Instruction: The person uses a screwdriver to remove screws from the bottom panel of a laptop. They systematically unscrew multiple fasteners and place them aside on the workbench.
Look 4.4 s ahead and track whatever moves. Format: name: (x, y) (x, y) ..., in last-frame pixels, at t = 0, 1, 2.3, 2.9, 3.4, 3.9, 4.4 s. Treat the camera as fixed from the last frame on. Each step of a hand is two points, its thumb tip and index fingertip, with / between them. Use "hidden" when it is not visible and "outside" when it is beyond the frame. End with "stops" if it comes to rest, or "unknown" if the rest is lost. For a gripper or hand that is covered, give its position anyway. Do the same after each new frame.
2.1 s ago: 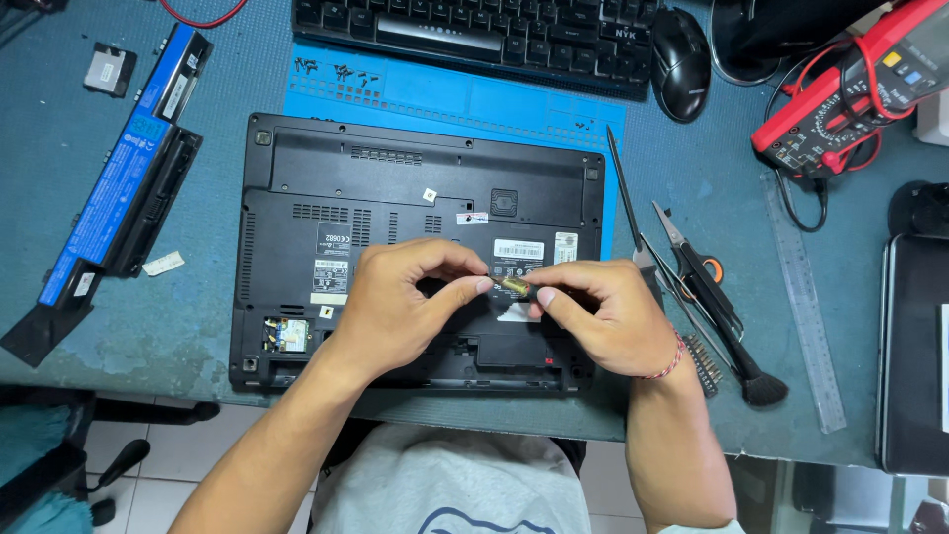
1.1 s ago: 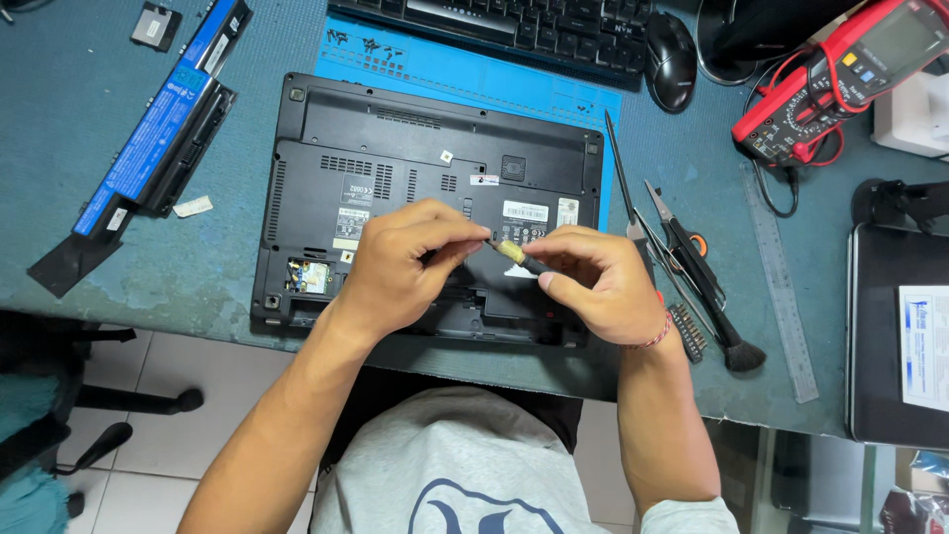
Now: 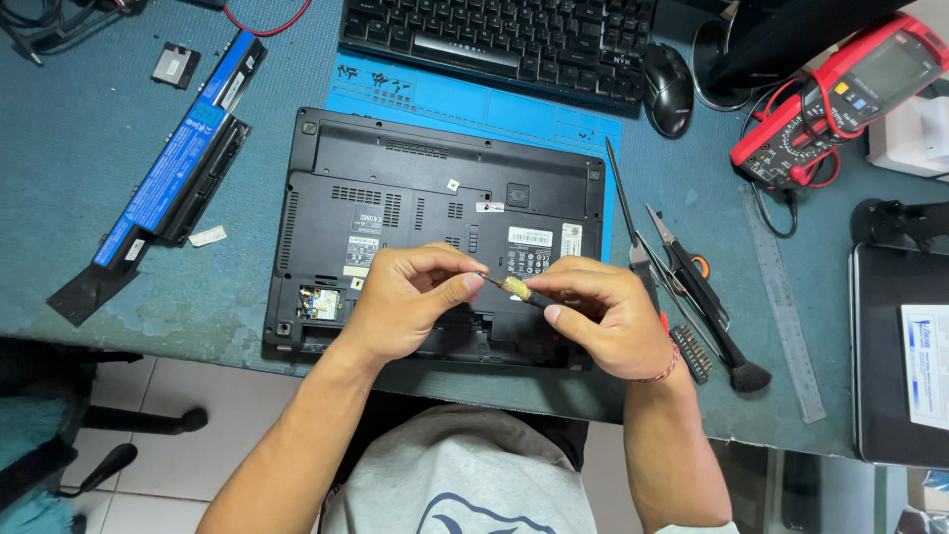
black and red screwdriver with yellowish collar: (541, 300) (548, 257) (489, 315) stops
left hand: (480, 281)/(481, 270) (434, 270)/(448, 249) (419, 262)/(425, 260) (424, 267)/(425, 266) (422, 268)/(426, 260) stops
right hand: (547, 306)/(526, 285) (558, 254)/(595, 213) (487, 316)/(483, 292) (492, 323)/(476, 292) (482, 332)/(495, 298) (487, 328)/(497, 312) (488, 332)/(480, 315)

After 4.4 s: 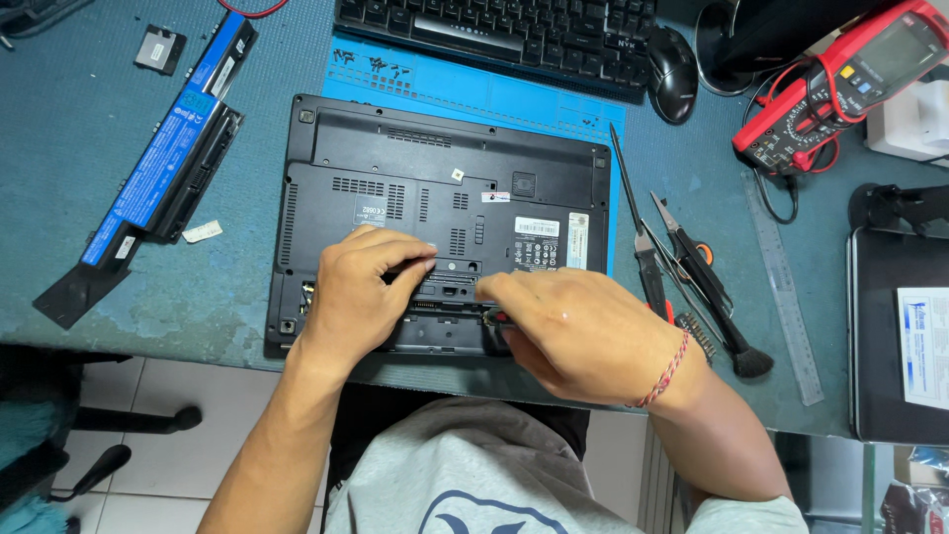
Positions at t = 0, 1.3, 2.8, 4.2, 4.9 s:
black and red screwdriver with yellowish collar: (500, 316) (502, 312) (507, 317) (495, 318) (524, 275)
right hand: (501, 328)/(493, 310) (493, 313)/(526, 313) (505, 324)/(536, 319) (502, 328)/(519, 320) (545, 274)/(539, 267)

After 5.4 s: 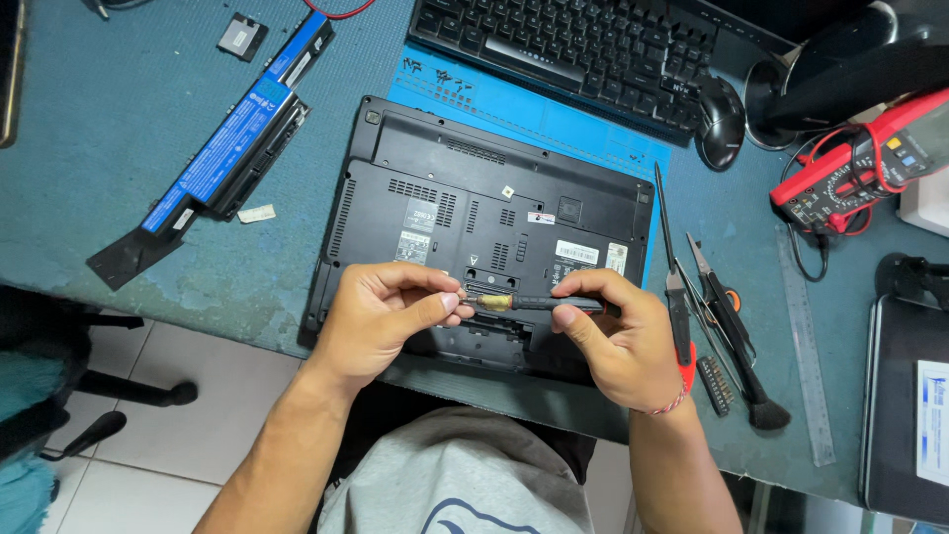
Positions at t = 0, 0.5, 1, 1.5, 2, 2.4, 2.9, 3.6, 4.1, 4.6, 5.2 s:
black and red screwdriver with yellowish collar: (537, 303) (493, 286) (478, 284) (455, 297) (438, 312) (433, 319) (432, 319) (430, 318) hidden hidden hidden
left hand: (456, 301)/(456, 285) (407, 281)/(403, 266) (413, 311)/(426, 293) (421, 314)/(431, 314) (419, 313)/(434, 308) (422, 323)/(428, 315) (425, 332)/(428, 309) (426, 323)/(430, 305) (427, 318)/(431, 305) stops
right hand: (562, 304)/(561, 291) (507, 288)/(519, 267) (488, 291)/(502, 231) (461, 307)/(442, 253) (445, 317)/(413, 281) (414, 308)/(467, 320) (432, 306)/(460, 303) (441, 321)/(457, 311) (446, 321)/(465, 318) (442, 330)/(448, 306) (451, 328)/(464, 326)

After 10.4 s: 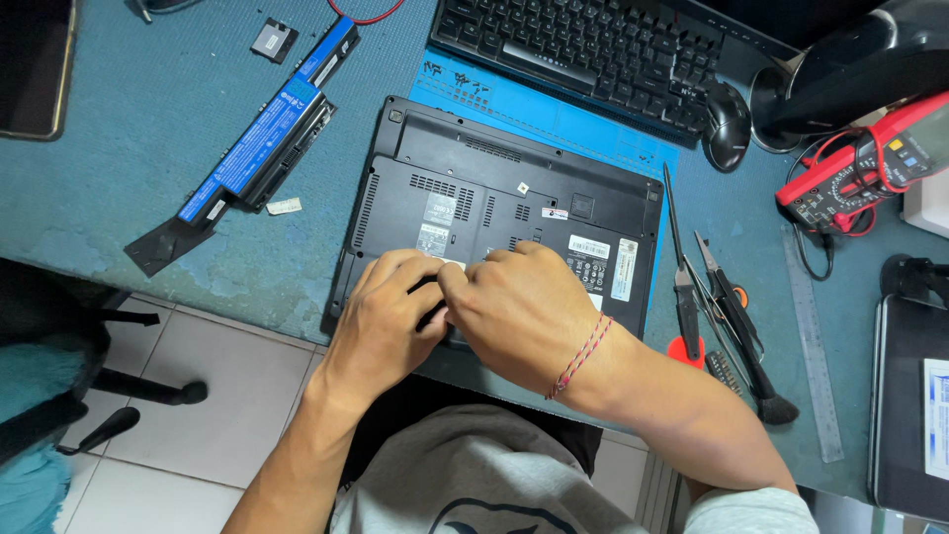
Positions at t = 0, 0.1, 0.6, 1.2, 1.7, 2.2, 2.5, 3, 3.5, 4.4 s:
black and red screwdriver with yellowish collar: hidden hidden (495, 292) (637, 305) (699, 172) (696, 181) (648, 220) (622, 269) (602, 323) (624, 368)
left hand: (447, 305)/(440, 305) (449, 304)/(443, 303) (449, 307)/(454, 291) (458, 300)/(465, 289) (457, 312)/(477, 290) (586, 254)/(594, 224) (624, 239)/(625, 194) (582, 266)/(590, 262) (560, 325)/(570, 327) (565, 335)/(564, 339)
right hand: (463, 303)/(475, 300) (469, 306)/(485, 306) (491, 301)/(513, 293) (646, 315)/(648, 304) (705, 178)/(705, 172) (720, 185)/(705, 185) (677, 201)/(661, 229) (611, 271)/(597, 260) (600, 329)/(594, 318) (633, 378)/(628, 361)

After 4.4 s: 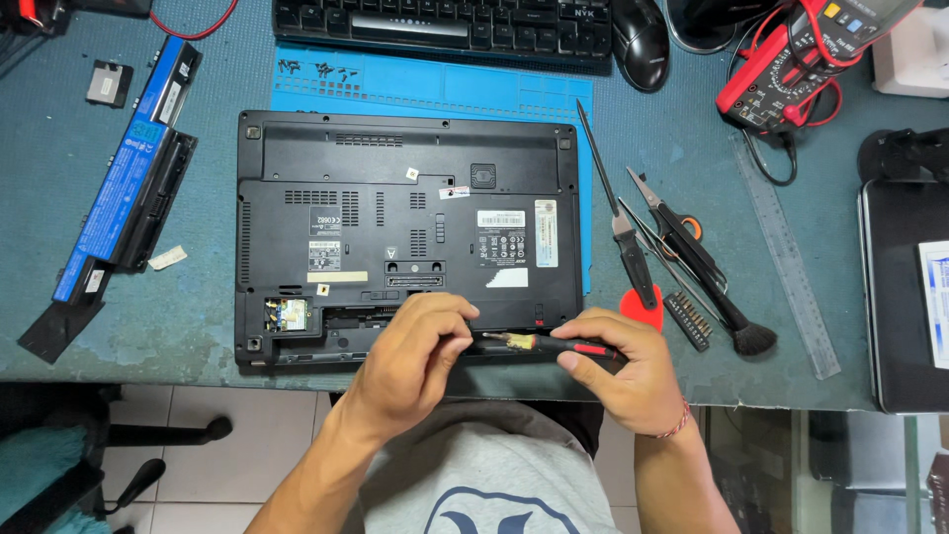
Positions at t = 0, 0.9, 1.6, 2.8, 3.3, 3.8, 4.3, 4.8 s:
black and red screwdriver with yellowish collar: (553, 346) (574, 345) (597, 342) (576, 340) (547, 358) (564, 353) (558, 356) (568, 353)
left hand: (456, 337)/(462, 338) (496, 335)/(493, 328) (520, 347)/(524, 346) (530, 352)/(525, 346) (533, 353)/(527, 350) (525, 346)/(527, 354) (531, 349)/(523, 354) (533, 350)/(524, 353)
right hand: (562, 354)/(557, 337) (582, 353)/(577, 337) (606, 337)/(625, 314) (579, 345)/(578, 320) (535, 370)/(559, 348) (562, 372)/(575, 330) (568, 359)/(584, 360) (548, 357)/(603, 349)

